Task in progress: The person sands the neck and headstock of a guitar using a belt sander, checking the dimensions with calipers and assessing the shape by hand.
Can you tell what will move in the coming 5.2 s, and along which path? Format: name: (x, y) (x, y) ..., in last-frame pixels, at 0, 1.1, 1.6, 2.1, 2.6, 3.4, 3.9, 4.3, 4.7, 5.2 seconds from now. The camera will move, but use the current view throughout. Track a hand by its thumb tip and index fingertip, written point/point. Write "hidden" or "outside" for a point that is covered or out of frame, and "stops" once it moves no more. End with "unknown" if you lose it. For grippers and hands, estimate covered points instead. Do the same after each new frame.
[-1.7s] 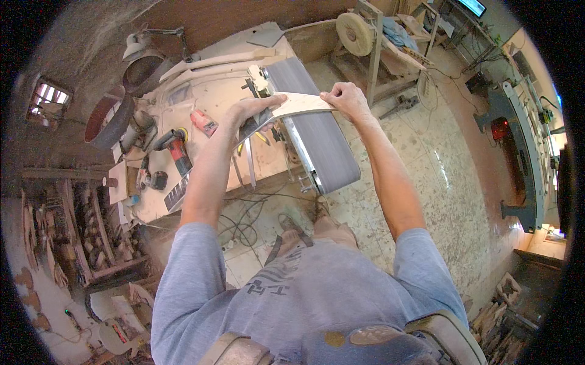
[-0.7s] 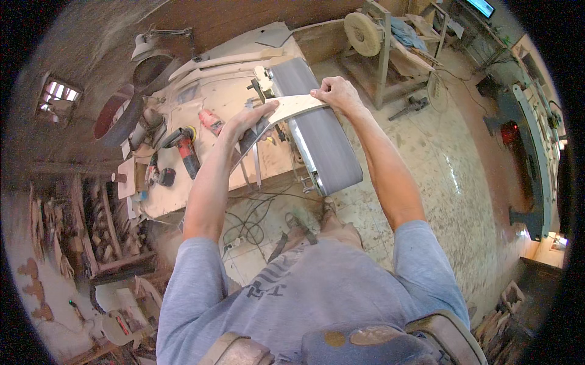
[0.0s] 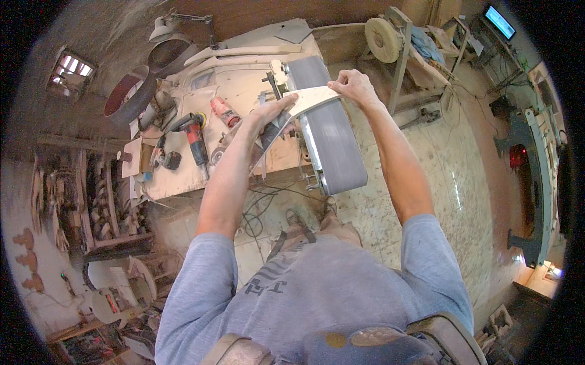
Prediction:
wooden guitar neck with headstock: (265, 141) (265, 136) (218, 195) (292, 185) (341, 234) (381, 263) (386, 250) (386, 247) (387, 248) (390, 252)
left hand: (297, 96)/(295, 118) (303, 99)/(295, 117) (196, 113)/(224, 151) (159, 142)/(208, 88) (212, 182)/(240, 160) (297, 185)/(338, 181) (298, 175)/(335, 172) (299, 173)/(334, 170) (298, 176)/(334, 172) (299, 178)/(337, 175)
right hand: (328, 86)/(339, 87) (343, 94)/(355, 99) (239, 199)/(256, 165) (309, 210)/(323, 182) (337, 280)/(350, 248) (378, 286)/(402, 271) (372, 264)/(398, 250) (371, 258)/(399, 245) (370, 259)/(397, 246) (373, 264)/(397, 249)

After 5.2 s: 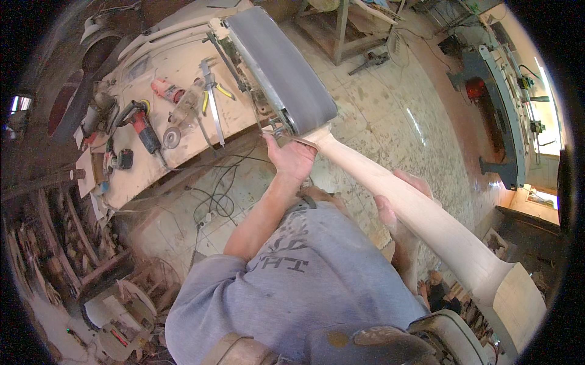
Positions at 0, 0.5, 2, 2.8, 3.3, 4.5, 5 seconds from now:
wooden guitar neck with headstock: (382, 182) (387, 181) (381, 174) (375, 176) (387, 187) (378, 174) (380, 163)
left hand: (261, 132)/(300, 120) (265, 129)/(301, 115) (264, 118)/(295, 105) (257, 118)/(290, 106) (259, 133)/(303, 120) (257, 125)/(294, 116) (258, 124)/(296, 115)
right hand: (372, 195)/(392, 173) (369, 188)/(389, 166) (363, 182)/(385, 164) (348, 179)/(370, 159) (367, 200)/(390, 178) (347, 173)/(371, 153) (347, 167)/(369, 148)

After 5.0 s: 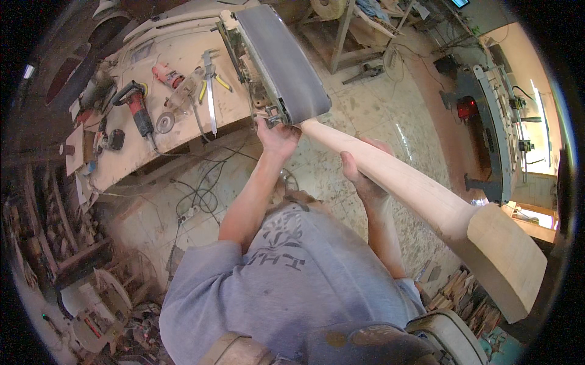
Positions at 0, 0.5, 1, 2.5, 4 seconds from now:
wooden guitar neck with headstock: (367, 159) (369, 153) (324, 184) (357, 79) (332, 45)
left hand: (251, 116)/(289, 112) (252, 114)/(287, 109) (223, 153)/(250, 140) (321, 36)/(307, 38) (299, 20)/(282, 27)
right hand: (337, 156)/(359, 139) (337, 152)/(358, 134) (359, 201)/(350, 190) (364, 92)/(355, 64) (344, 49)/(322, 31)

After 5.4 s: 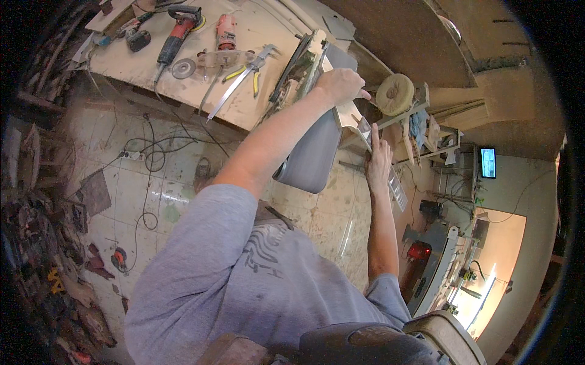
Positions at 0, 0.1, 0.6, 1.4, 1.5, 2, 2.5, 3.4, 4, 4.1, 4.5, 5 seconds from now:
right hand: (374, 153)/(376, 126) (373, 152)/(375, 125) (370, 153)/(375, 126) (373, 161)/(378, 134) (373, 160)/(378, 133) (373, 160)/(378, 129) (376, 161)/(383, 130) (378, 159)/(384, 127) (376, 154)/(381, 124) (375, 154)/(379, 125) (373, 160)/(378, 134) (369, 168)/(377, 142)

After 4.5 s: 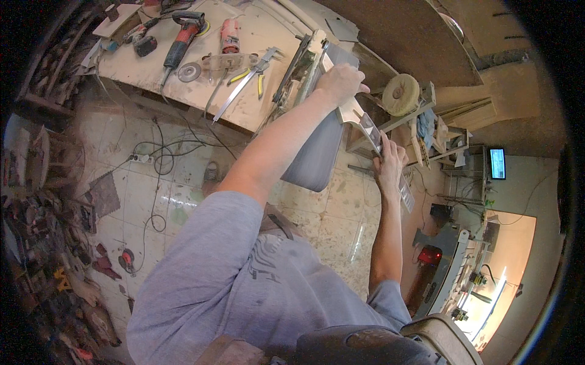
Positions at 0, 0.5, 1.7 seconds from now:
left hand: (368, 92)/(354, 83) (373, 98)/(359, 86) (357, 84)/(348, 73)

